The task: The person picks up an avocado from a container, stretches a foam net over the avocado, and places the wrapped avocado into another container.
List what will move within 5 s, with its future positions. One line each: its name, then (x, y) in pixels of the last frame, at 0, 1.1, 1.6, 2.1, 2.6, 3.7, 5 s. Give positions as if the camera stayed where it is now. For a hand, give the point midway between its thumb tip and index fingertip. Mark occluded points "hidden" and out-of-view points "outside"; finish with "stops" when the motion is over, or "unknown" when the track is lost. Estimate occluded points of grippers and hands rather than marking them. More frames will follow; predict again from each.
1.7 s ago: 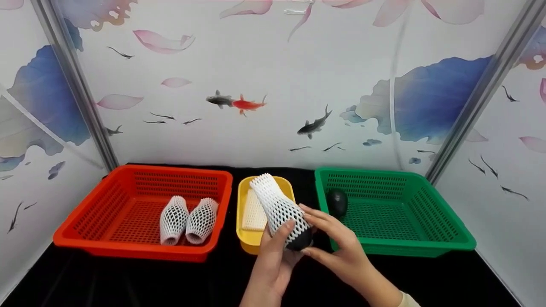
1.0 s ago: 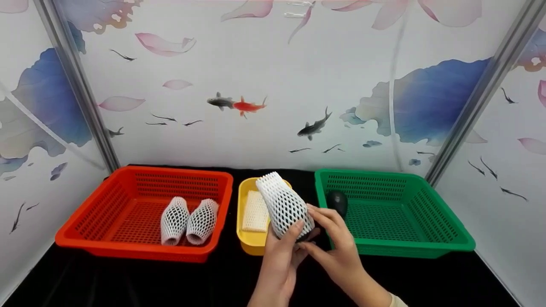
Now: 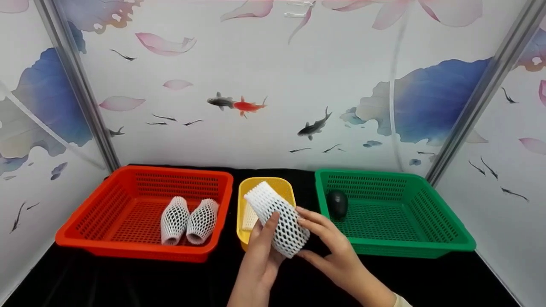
avocado in white foam net: (281, 220) (280, 225) (280, 223) (285, 218) (282, 217) (231, 224) (169, 214)
left hand: (281, 207) (287, 213) (288, 212) (291, 208) (288, 208) (239, 217) (178, 210)
right hand: (302, 236) (304, 237) (306, 233) (309, 230) (309, 233) (322, 232) (334, 232)

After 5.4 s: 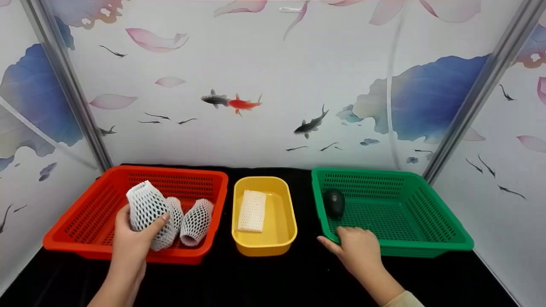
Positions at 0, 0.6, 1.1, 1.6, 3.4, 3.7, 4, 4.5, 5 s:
avocado in white foam net: (152, 214) (149, 201) (144, 197) (141, 200) (146, 214) (145, 215) (146, 216) (150, 214) (142, 215)
left hand: (158, 207) (146, 201) (143, 196) (141, 198) (145, 213) (141, 210) (141, 209) (147, 202) (162, 197)

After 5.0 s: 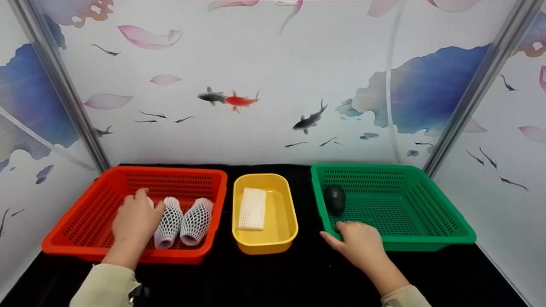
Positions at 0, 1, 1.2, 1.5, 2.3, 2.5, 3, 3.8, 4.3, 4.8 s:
left hand: (161, 198) (218, 201) (227, 201) (245, 202) (265, 215) stops
right hand: (336, 237) (341, 225) (343, 223) (345, 220) (344, 208) (342, 205) (341, 201) (332, 198) (334, 200) (338, 204)

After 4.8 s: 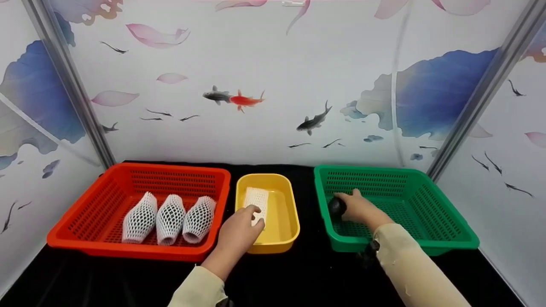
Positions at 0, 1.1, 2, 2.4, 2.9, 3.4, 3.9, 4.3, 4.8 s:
dark avocado: (339, 206) (343, 214) (347, 212) (349, 210) (346, 213) stops
white foam net sleeve: (255, 207) (255, 207) (255, 207) (255, 207) (255, 207) (255, 207) (259, 205) (261, 205) (270, 211)
left hand: (266, 216) (265, 215) (270, 218) (271, 220) (272, 219) (274, 216) (275, 216) (277, 219) (271, 223)
right hand: (340, 206) (346, 216) (350, 213) (351, 211) (348, 214) stops

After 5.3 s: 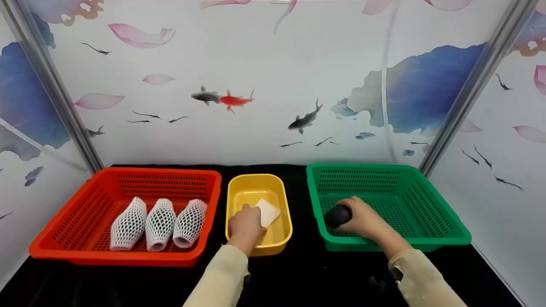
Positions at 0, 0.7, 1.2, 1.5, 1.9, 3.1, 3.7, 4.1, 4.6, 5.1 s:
dark avocado: (338, 216) (340, 209) (348, 196) (350, 192) (348, 187) (315, 204) (303, 213) (300, 216) (295, 217) (292, 219)
white foam net sleeve: (264, 214) (265, 205) (269, 205) (272, 213) (276, 230) (285, 252) (284, 256) (282, 257) stops
left hand: (266, 223) (266, 205) (271, 201) (277, 209) (285, 221) (294, 239) stops
right hand: (338, 216) (342, 207) (350, 192) (354, 186) (352, 182) (321, 195) (309, 204) (305, 207) (299, 211) (297, 216)

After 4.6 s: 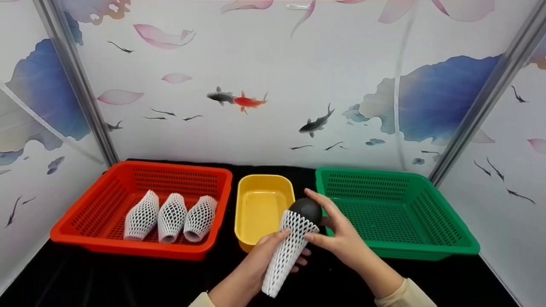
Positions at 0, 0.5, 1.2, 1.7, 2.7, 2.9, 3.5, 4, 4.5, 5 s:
dark avocado: (304, 217) (301, 218) (296, 225) (291, 232) (288, 243) (287, 245) (287, 250) (288, 252) (286, 252) (280, 254)
left hand: (302, 233) (302, 236) (302, 237) (297, 232) (296, 228) (295, 226) (294, 224) (295, 225) (293, 227) (283, 226)
right hand: (309, 211) (307, 216) (305, 224) (305, 226) (302, 232) (300, 231) (300, 232) (301, 231) (301, 232) (305, 226)

